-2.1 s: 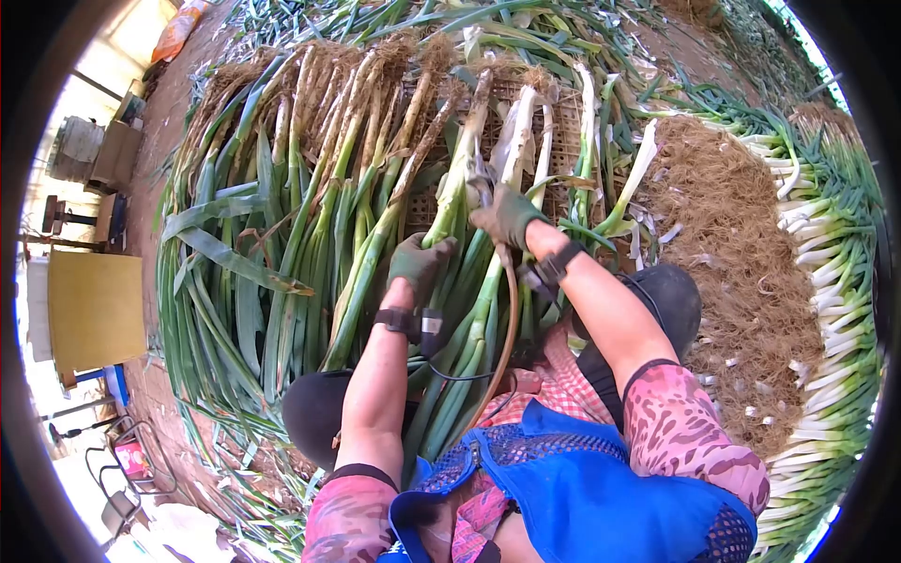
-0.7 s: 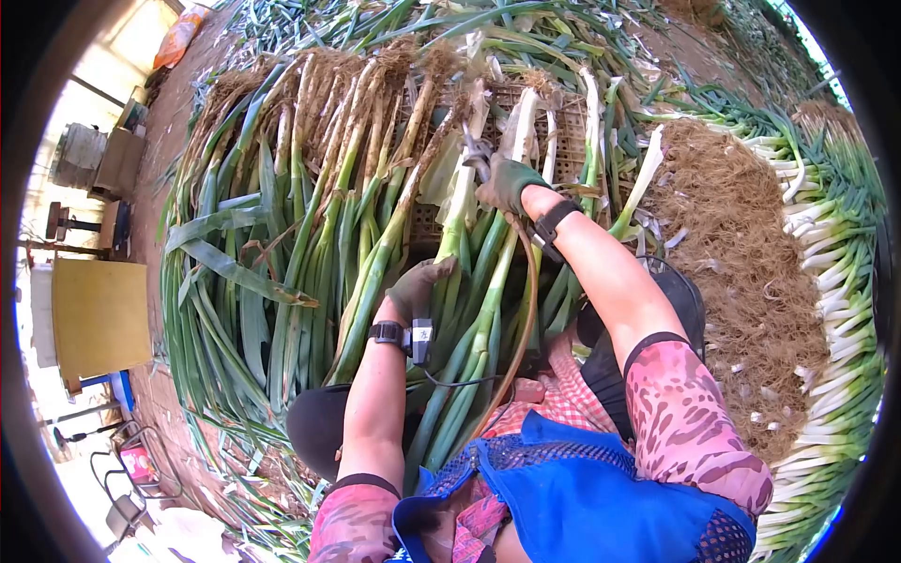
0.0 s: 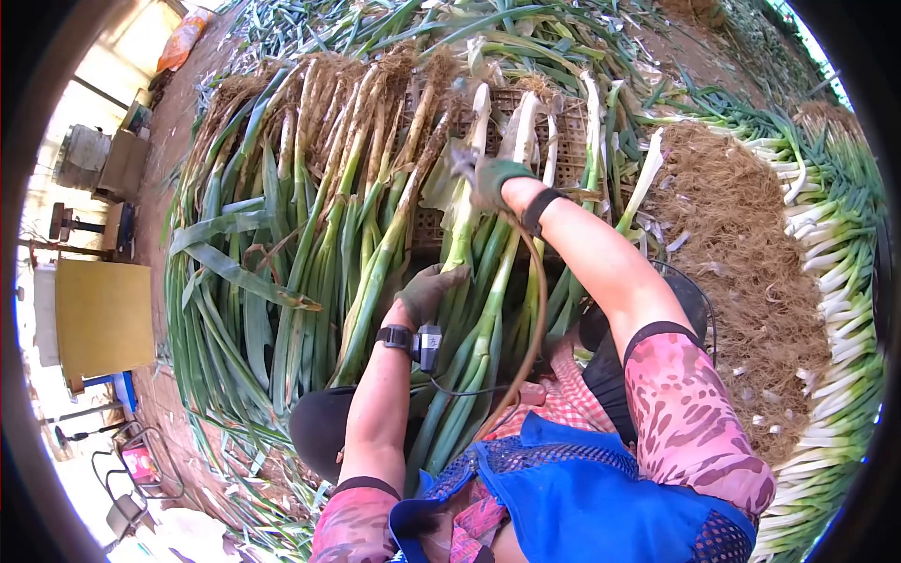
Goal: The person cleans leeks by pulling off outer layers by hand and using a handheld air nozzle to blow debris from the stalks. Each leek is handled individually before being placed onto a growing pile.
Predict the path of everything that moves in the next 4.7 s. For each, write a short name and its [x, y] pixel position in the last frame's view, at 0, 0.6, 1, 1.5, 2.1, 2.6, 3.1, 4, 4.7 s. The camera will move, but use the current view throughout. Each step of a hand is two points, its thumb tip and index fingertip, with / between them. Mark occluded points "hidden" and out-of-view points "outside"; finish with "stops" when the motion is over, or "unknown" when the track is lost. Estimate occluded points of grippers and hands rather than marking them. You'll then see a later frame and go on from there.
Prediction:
metal air nozzle with hose: [463, 162] [498, 215] [475, 249] [456, 282] [434, 233] [445, 277] [458, 246] [459, 158] [477, 166]
long leek: [390, 243] [398, 250] [423, 245] [421, 234] [414, 235] [410, 239] [427, 239] [454, 244] [461, 239]
left hand: [464, 270]/[465, 273] [406, 262]/[393, 255] [419, 255]/[409, 254] [416, 213]/[412, 227] [408, 224]/[412, 246] [408, 235]/[426, 246] [431, 239]/[440, 250] [463, 259]/[459, 266] [441, 243]/[444, 254]
right hand: [480, 197]/[483, 177] [494, 257]/[508, 253] [484, 298]/[497, 264] [462, 340]/[474, 299] [437, 275]/[447, 249] [458, 326]/[472, 291] [460, 297]/[477, 263] [463, 193]/[481, 178] [485, 200]/[495, 195]

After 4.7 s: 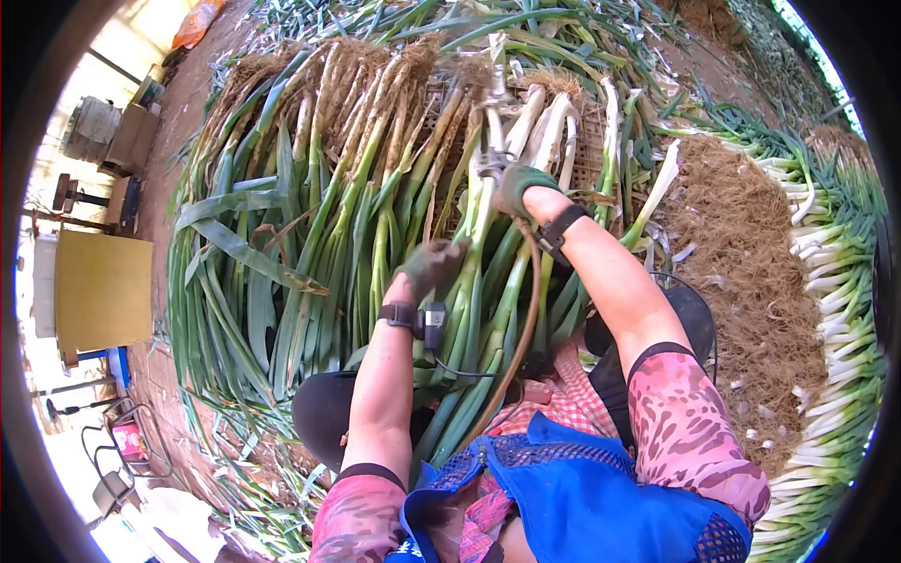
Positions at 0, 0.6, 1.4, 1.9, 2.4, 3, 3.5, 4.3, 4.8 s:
metal air nozzle with hose: [497, 162] [475, 245] [477, 260] [468, 195] [477, 184] [487, 138] [479, 142] [470, 196] [499, 209]
slender leek: [422, 204] [432, 218] [443, 203] [453, 218] [459, 221] [466, 230] [468, 228] [456, 221] hidden
thick leek: hidden hidden hidden hidden hidden hidden [418, 173] [412, 184] [453, 187]
left hand: [457, 235]/[458, 246] [442, 248]/[420, 243] [457, 229]/[428, 218] [460, 238]/[423, 218] [469, 240]/[447, 234] [476, 249]/[453, 248] [477, 250]/[458, 249] [407, 204]/[402, 189] [443, 217]/[428, 204]
right hand: [503, 196]/[512, 192] [491, 289]/[502, 269] [482, 316]/[504, 292] [459, 230]/[479, 224] [479, 218]/[493, 220] [490, 167]/[503, 163] [485, 174]/[498, 170] [482, 238]/[495, 231] [498, 248]/[515, 233]

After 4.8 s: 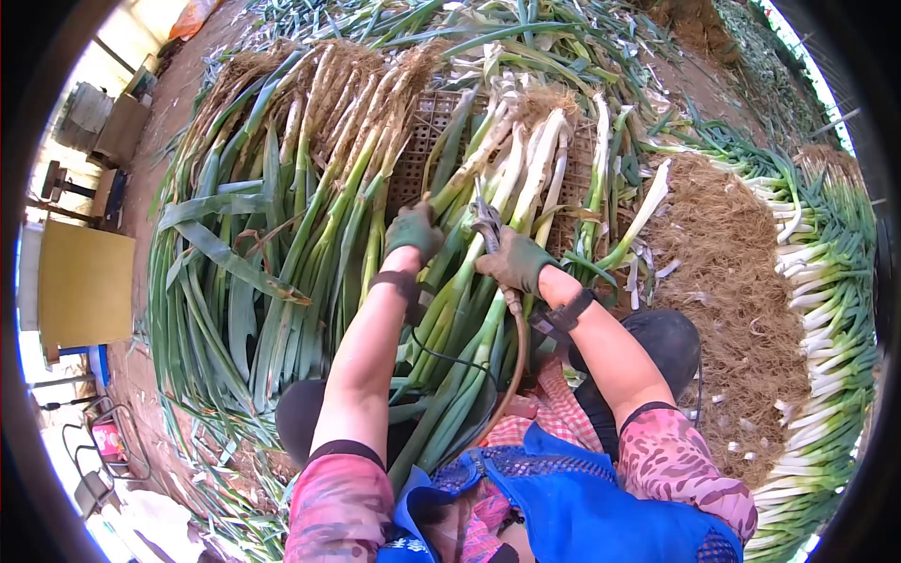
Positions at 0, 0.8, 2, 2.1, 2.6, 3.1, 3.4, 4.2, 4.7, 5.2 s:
metal air nozzle with hose: [487, 224] [448, 245] [446, 192] [452, 185] [456, 169] [463, 202] [446, 264] [456, 267] [466, 209] [453, 244]
thick leek: [442, 201] [412, 211] [395, 232] [403, 236] [415, 239] [397, 240] [397, 240] [397, 240] hidden hidden
leek with brown-stained stalk: hidden hidden [401, 220] [401, 220] [401, 220] [396, 243] [402, 218] [422, 228] stops
left hand: [429, 230]/[415, 216] [417, 224]/[399, 221] [413, 222]/[431, 240] [417, 226]/[434, 242] [421, 255]/[423, 245] [404, 270]/[390, 266] [421, 232]/[408, 222] [420, 249]/[414, 235] [432, 254]/[413, 245] [435, 246]/[417, 240]
right hand: [485, 264]/[502, 249] [446, 292]/[467, 273] [440, 229]/[459, 221] [446, 218]/[465, 213] [454, 203]/[472, 194] [465, 239]/[484, 222] [457, 313]/[470, 284] [451, 315]/[472, 290] [446, 251]/[470, 240] [444, 283]/[469, 261]

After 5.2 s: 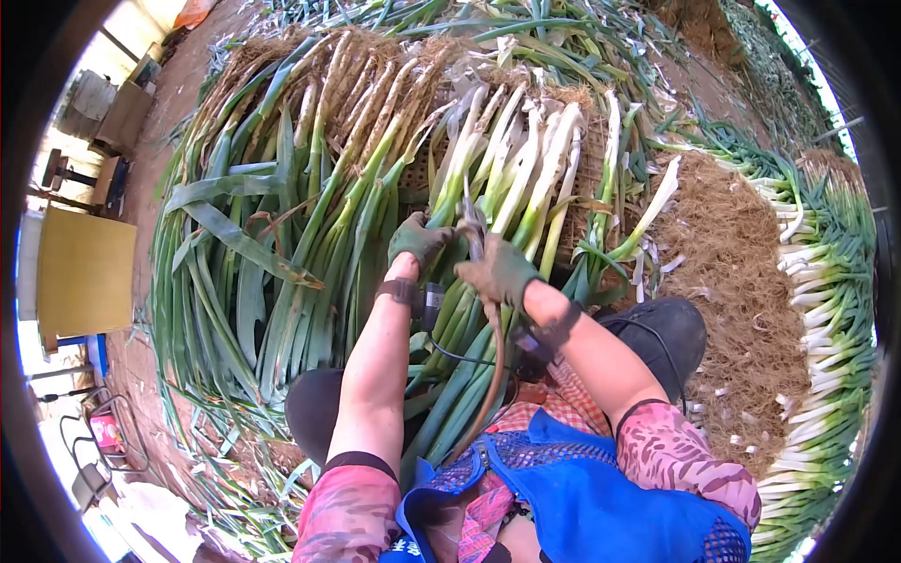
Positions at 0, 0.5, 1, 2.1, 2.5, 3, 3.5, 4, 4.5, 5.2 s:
metal air nozzle with hose: [473, 229] [499, 156] [475, 206] [473, 268] [480, 236] [471, 217] [485, 214] [500, 156] [500, 151] [476, 173]
leek with folded leaf: hidden [390, 184] [388, 204] [423, 201] [438, 204] [447, 206] [456, 202] [462, 210] stops
left hand: [452, 232]/[433, 226] [452, 232]/[435, 226] [381, 232]/[368, 228] [433, 221]/[419, 215] [440, 225]/[422, 219] [450, 227]/[438, 224] [457, 235]/[438, 231] [464, 243]/[439, 233] [466, 244]/[440, 233] [440, 230]/[439, 236]
right hand: [465, 267]/[488, 246] [481, 186]/[501, 181] [475, 254]/[491, 242] [484, 316]/[494, 284] [474, 284]/[491, 259] [461, 261]/[483, 242] [477, 250]/[498, 231] [491, 189]/[511, 186] [497, 178]/[515, 176] [489, 210]/[500, 195]

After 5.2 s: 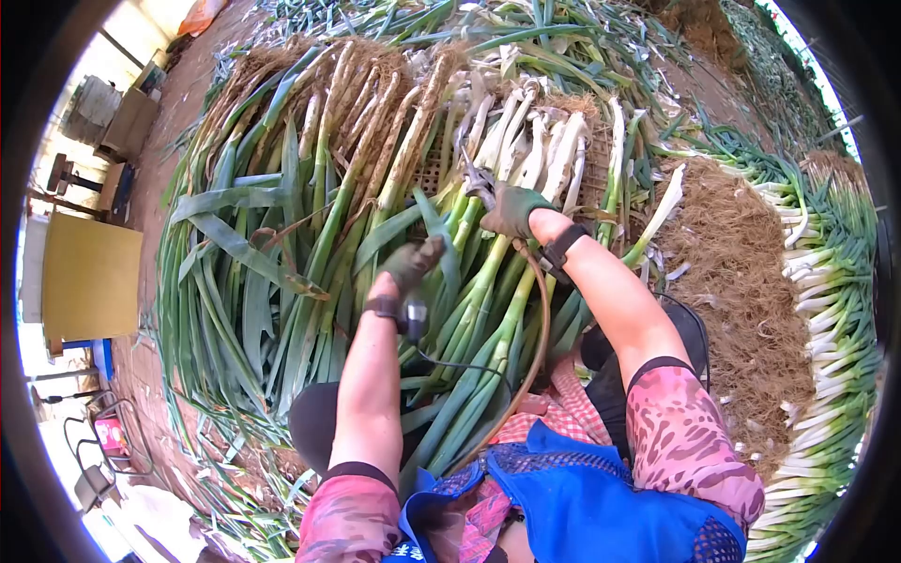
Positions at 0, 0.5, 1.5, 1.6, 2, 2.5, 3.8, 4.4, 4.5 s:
metal air nozzle with hose: [479, 184] [559, 193] [469, 216] [470, 236] [481, 255] [511, 255] [482, 279] [469, 176] [470, 190]
bunch of peeled leeks: [503, 253] [556, 258] [555, 245] stops
leek with broad blue-green leaves: [386, 200] [386, 200] [394, 197] [402, 209] [410, 204] [420, 181] [459, 243] [458, 249] [452, 248]
leek with bent leaves: hidden hidden [419, 207] [420, 212] [429, 211] [458, 192] [407, 226] stops
left hand: [443, 242]/[442, 248] [517, 243]/[506, 242] [410, 210]/[380, 196] [408, 236]/[382, 221] [423, 238]/[408, 219] [453, 209]/[445, 197] [469, 318]/[475, 316] [460, 304]/[465, 303] [450, 294]/[456, 298]
right hand: [491, 222]/[502, 206] [555, 229]/[571, 211] [460, 256]/[480, 245] [464, 276]/[481, 265] [472, 299]/[482, 268] [491, 290]/[503, 269] [484, 327]/[505, 306] [465, 210]/[479, 213] [472, 230]/[481, 226]

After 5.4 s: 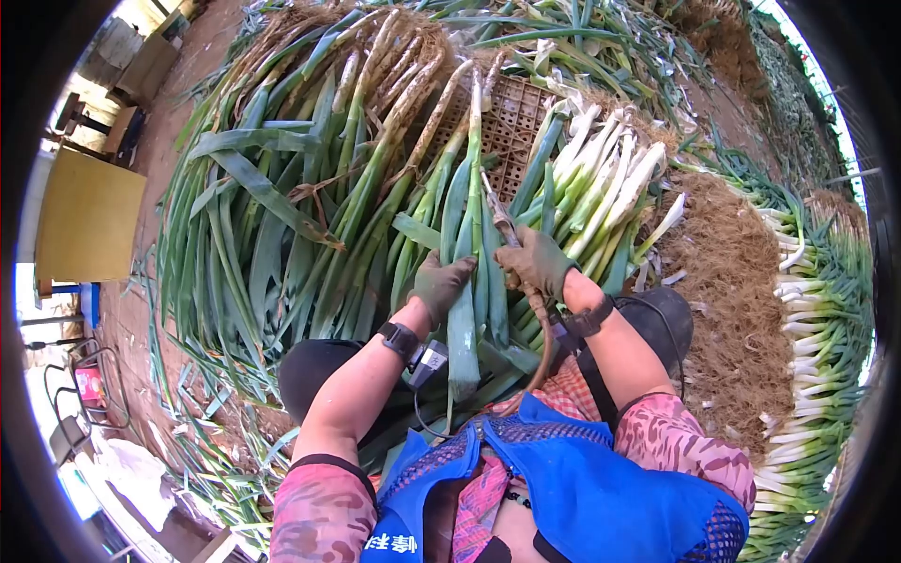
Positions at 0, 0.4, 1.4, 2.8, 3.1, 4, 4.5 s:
metal air nozzle with hose: [501, 221] [491, 162] [507, 238] [484, 113] [526, 138] [487, 205] [501, 190]
leek with broad blue-green leaves: [474, 211] [473, 209] [479, 213] [496, 209] [521, 215] [546, 188] [546, 188]
leek with bent leaves: [432, 194] [432, 194] [432, 194] [432, 194] [432, 194] [464, 189] [483, 217]
left hand: [475, 258]/[465, 251] [473, 259]/[464, 254] [474, 249]/[464, 250] [493, 278]/[487, 278] [472, 247]/[471, 252] [473, 259]/[461, 239] [487, 297]/[477, 269]
right hand: [500, 256]/[507, 253] [481, 188]/[492, 193] [513, 277]/[529, 270] [477, 140]/[491, 149] [507, 162]/[517, 158] [484, 236]/[498, 243] [493, 215]/[505, 224]

